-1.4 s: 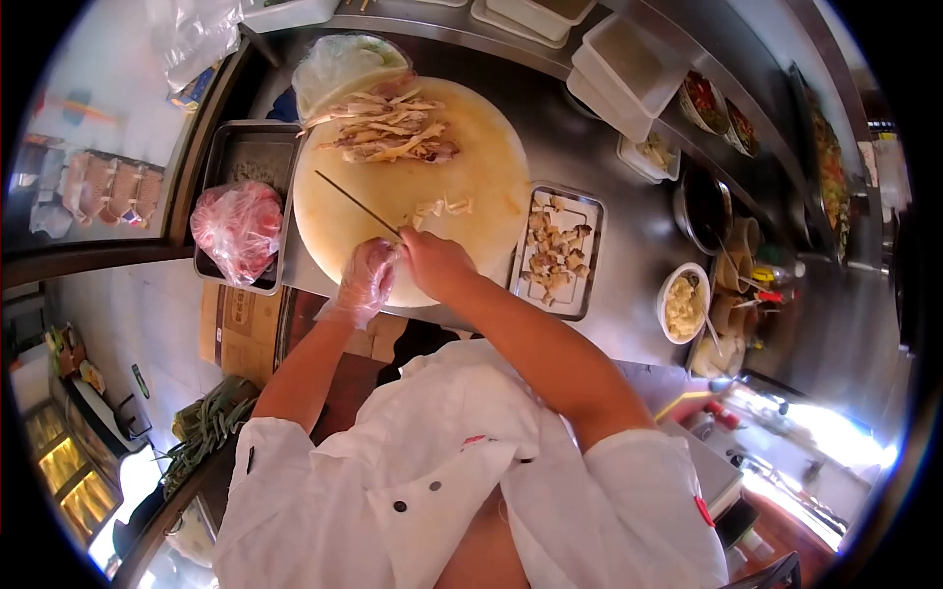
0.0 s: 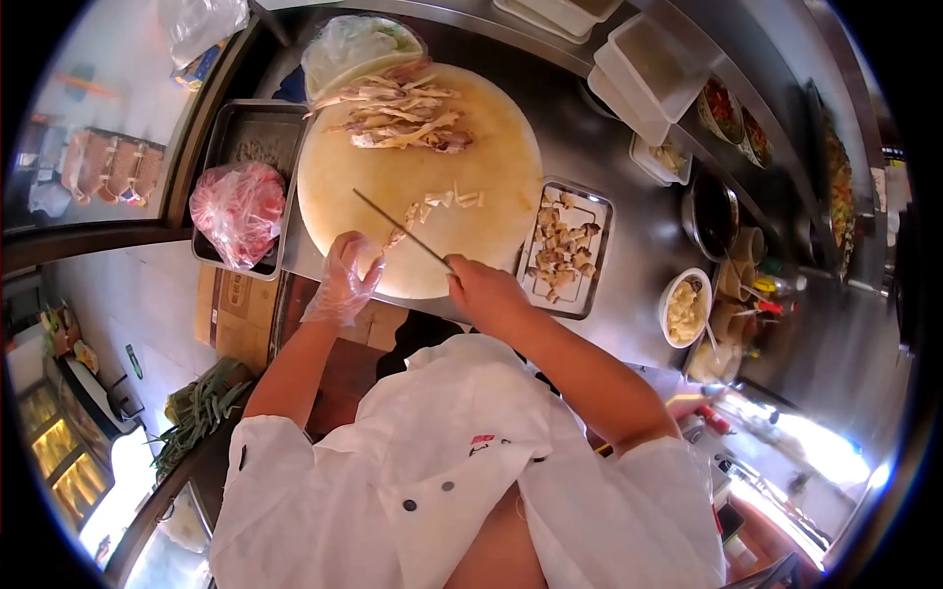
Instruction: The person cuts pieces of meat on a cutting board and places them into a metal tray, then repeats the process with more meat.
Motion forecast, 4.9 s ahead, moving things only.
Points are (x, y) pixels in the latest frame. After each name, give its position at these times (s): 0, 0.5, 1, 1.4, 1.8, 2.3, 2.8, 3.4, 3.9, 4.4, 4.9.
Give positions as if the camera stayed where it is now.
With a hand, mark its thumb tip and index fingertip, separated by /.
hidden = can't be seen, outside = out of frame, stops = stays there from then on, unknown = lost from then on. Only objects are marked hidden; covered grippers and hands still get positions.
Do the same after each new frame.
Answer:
steel cleaver: (408, 234) (391, 242) (385, 219) (529, 229) (526, 234) (544, 260) (627, 280) (555, 226) (514, 232) (486, 229) (475, 222)
bunch of chopped pale meat: (441, 203) (441, 203) (441, 203) (441, 203) (461, 198) (539, 219) (565, 230) hidden hidden hidden hidden
pale meat strip: hidden hidden hidden hidden hidden hidden hidden (413, 141) (448, 221) (456, 221) (461, 215)
left hand: (378, 260)/(368, 243) (383, 255)/(386, 245) (384, 260)/(381, 245) (391, 233)/(380, 216) (470, 210)/(456, 178) (547, 214)/(547, 196) (515, 200)/(523, 182) (410, 174)/(415, 156) (432, 241)/(437, 226) (453, 232)/(466, 221) (457, 230)/(466, 220)
right hand: (450, 279)/(453, 267) (436, 290)/(440, 280) (420, 257)/(424, 245) (540, 269)/(541, 275) (535, 273)/(535, 279) (535, 296)/(535, 305) (613, 320)/(609, 325) (559, 274)/(560, 286) (534, 284)/(541, 283) (500, 287)/(510, 279) (486, 289)/(497, 280)

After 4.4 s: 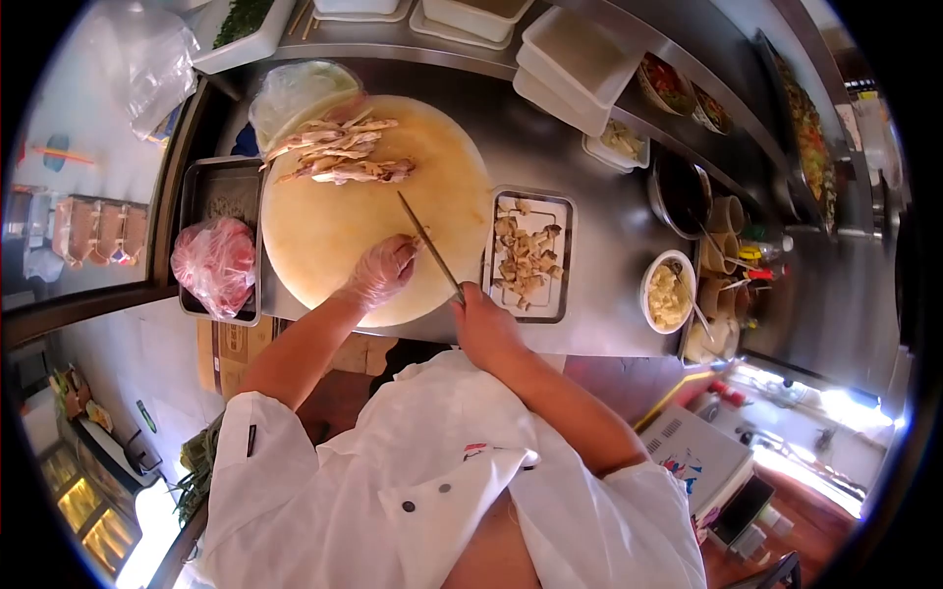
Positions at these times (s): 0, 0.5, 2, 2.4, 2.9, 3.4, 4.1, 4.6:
steel cleaver: (433, 252) (424, 247) (406, 235) (400, 265) (380, 224) (386, 270) (373, 235) (363, 269)
pale meat strip: (408, 247) (413, 241) (393, 257) (390, 261) (391, 251) (377, 265) (358, 255) (351, 267)
left hand: (407, 259)/(417, 246) (411, 256)/(417, 245) (384, 273)/(394, 259) (381, 270)/(390, 261) (383, 268)/(389, 257) (365, 283)/(378, 267) (355, 270)/(354, 258) (354, 281)/(355, 265)
right hand: (454, 306)/(465, 296) (443, 309)/(454, 299) (434, 289)/(442, 277) (428, 325)/(437, 312) (407, 274)/(415, 263) (425, 326)/(431, 312) (405, 284)/(412, 273) (405, 312)/(410, 301)

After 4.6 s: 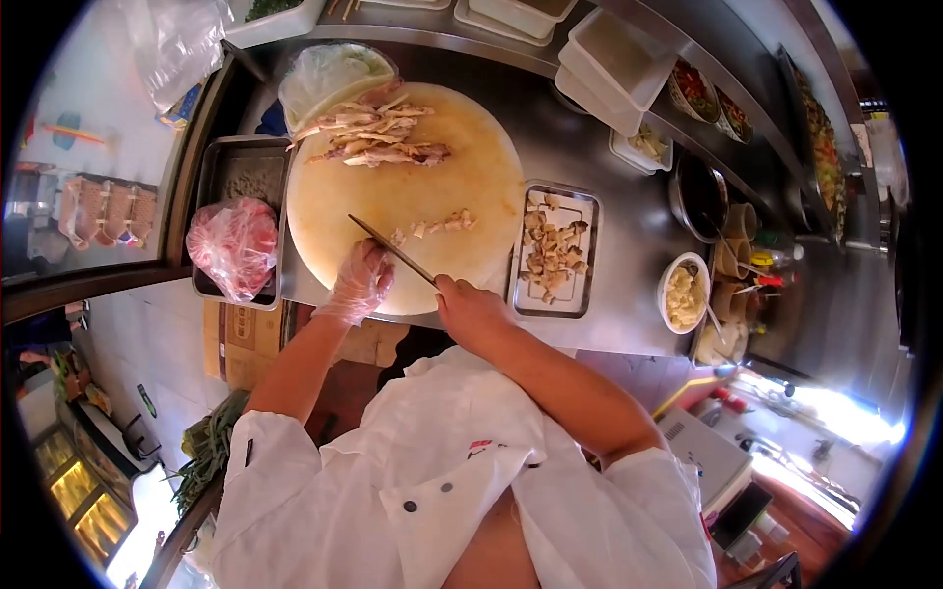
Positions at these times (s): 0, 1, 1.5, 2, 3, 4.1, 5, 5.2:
steel cleaver: (398, 253) (387, 267) (359, 234) (405, 237) (371, 237) (659, 308) (498, 273) (478, 265)
bunch of chopped pale meat: (438, 225) (438, 225) (438, 225) (438, 225) (438, 225) (545, 232) (559, 232) hidden
left hand: (385, 267)/(388, 250) (376, 274)/(377, 265) (380, 276)/(377, 264) (377, 272)/(372, 259) (374, 272)/(372, 261) (565, 229)/(561, 213) (353, 219)/(348, 210) (346, 191)/(343, 176)
right hand: (440, 299)/(445, 288) (430, 311)/(434, 298) (397, 277)/(403, 265) (442, 280)/(445, 267) (409, 271)/(411, 258) (649, 344)/(647, 347) (519, 319)/(526, 310) (488, 316)/(498, 311)

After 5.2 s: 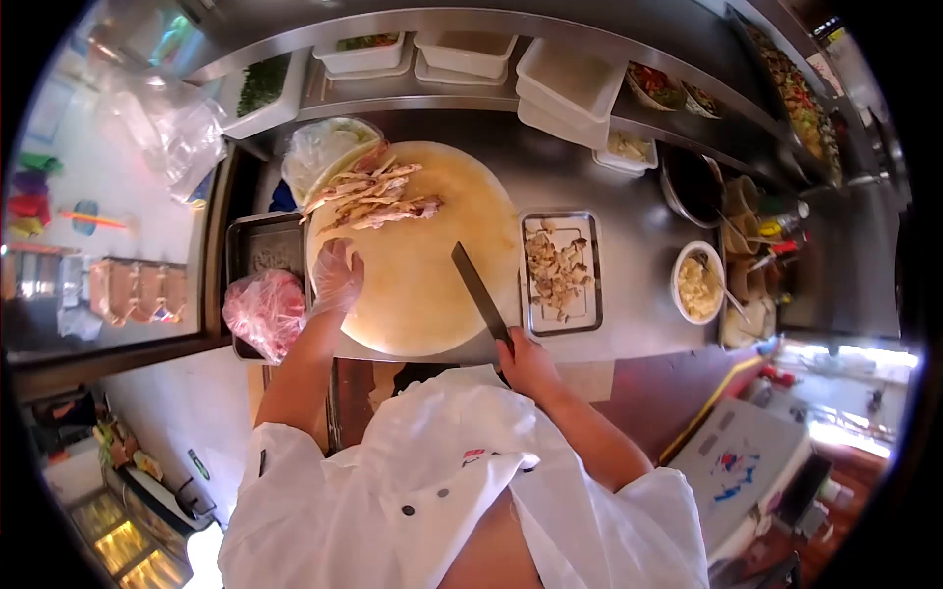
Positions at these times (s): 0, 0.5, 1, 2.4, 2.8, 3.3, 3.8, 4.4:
steel cleaver: (483, 299) (550, 312) (542, 304) (526, 276) (522, 289) (507, 271) (512, 266) (459, 268)
meat strip with dark tip: hidden hidden (394, 209) (400, 212) (413, 246) (413, 263) (441, 272) (441, 267)
left hand: (356, 254)/(351, 241) (477, 249)/(473, 242) (362, 176)/(365, 166) (365, 226)/(356, 206) (390, 284)/(390, 266) (413, 283)/(407, 265) (433, 299)/(435, 280) (439, 284)/(445, 268)
right hand: (500, 343)/(510, 338) (543, 360)/(546, 369) (537, 353)/(541, 360) (543, 323)/(551, 324) (543, 331)/(550, 331) (528, 313)/(538, 316) (536, 309)/(546, 311) (501, 307)/(512, 300)

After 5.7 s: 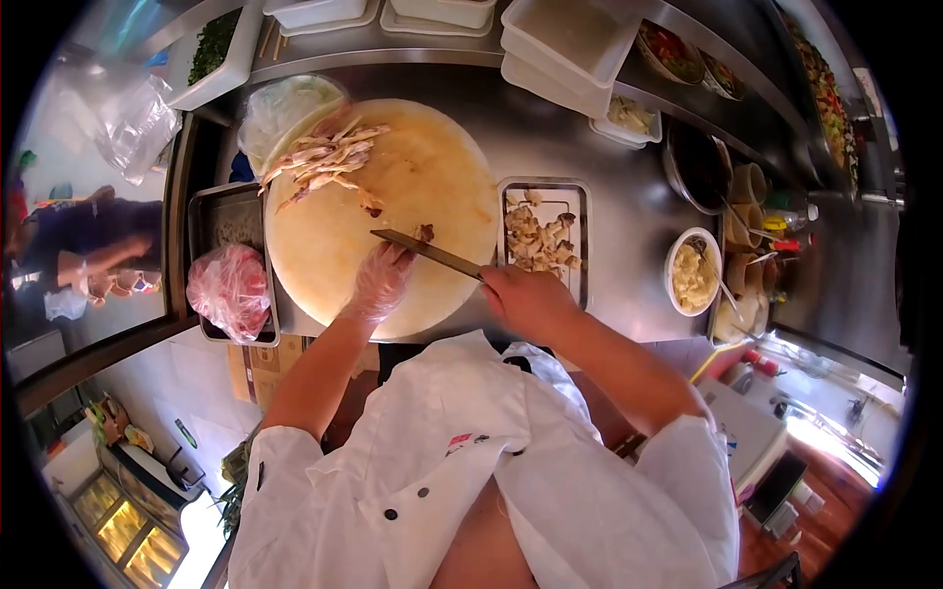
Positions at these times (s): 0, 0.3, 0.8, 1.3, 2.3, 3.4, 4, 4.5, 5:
steel cleaver: (435, 255) (432, 247) (452, 235) (455, 239) (430, 238) (416, 210) (522, 253) (465, 257) (427, 258)
dark meat chunk: (426, 233) (426, 233) (426, 233) (426, 233) (426, 233) (426, 233) (437, 173) stops
left hand: (407, 260)/(415, 249) (407, 261)/(415, 247) (412, 257)/(417, 240) (410, 254)/(411, 245) (416, 251)/(419, 243) (411, 257)/(412, 243) (434, 183)/(430, 167) (406, 266)/(412, 253) (398, 270)/(405, 252)
right hand: (487, 292)/(492, 282) (490, 277)/(494, 267) (488, 283)/(497, 278) (475, 293)/(484, 288) (458, 291)/(467, 284) (454, 260)/(458, 245) (539, 313)/(544, 306) (505, 305)/(507, 295) (479, 298)/(481, 287)

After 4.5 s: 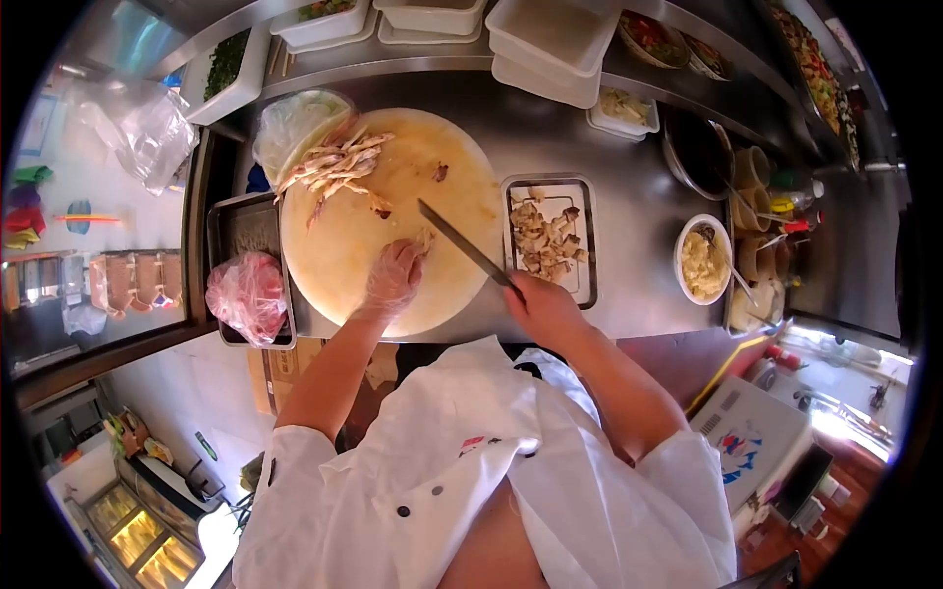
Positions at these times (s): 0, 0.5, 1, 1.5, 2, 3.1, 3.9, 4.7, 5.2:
steel cleaver: (469, 249) (433, 252) (385, 217) (421, 248) (415, 265) (410, 278) (370, 257) (430, 276) (399, 285)
meat strip with dark tip: (418, 250) (411, 251) (410, 247) (401, 261) (403, 263) (395, 275) (387, 271) (382, 276) (382, 280)
left hand: (414, 262)/(419, 249) (407, 268)/(413, 250) (409, 263)/(414, 247) (403, 280)/(401, 264) (400, 278)/(404, 267) (395, 289)/(398, 277) (388, 278)/(390, 271) (380, 290)/(377, 279) (379, 285)/(379, 281)
right hand: (509, 293)/(512, 284) (484, 288)/(486, 278) (430, 248)/(436, 243) (469, 286)/(471, 276) (461, 305)/(466, 297) (459, 312)/(462, 303) (418, 285)/(426, 280) (480, 314)/(485, 306) (451, 316)/(458, 310)

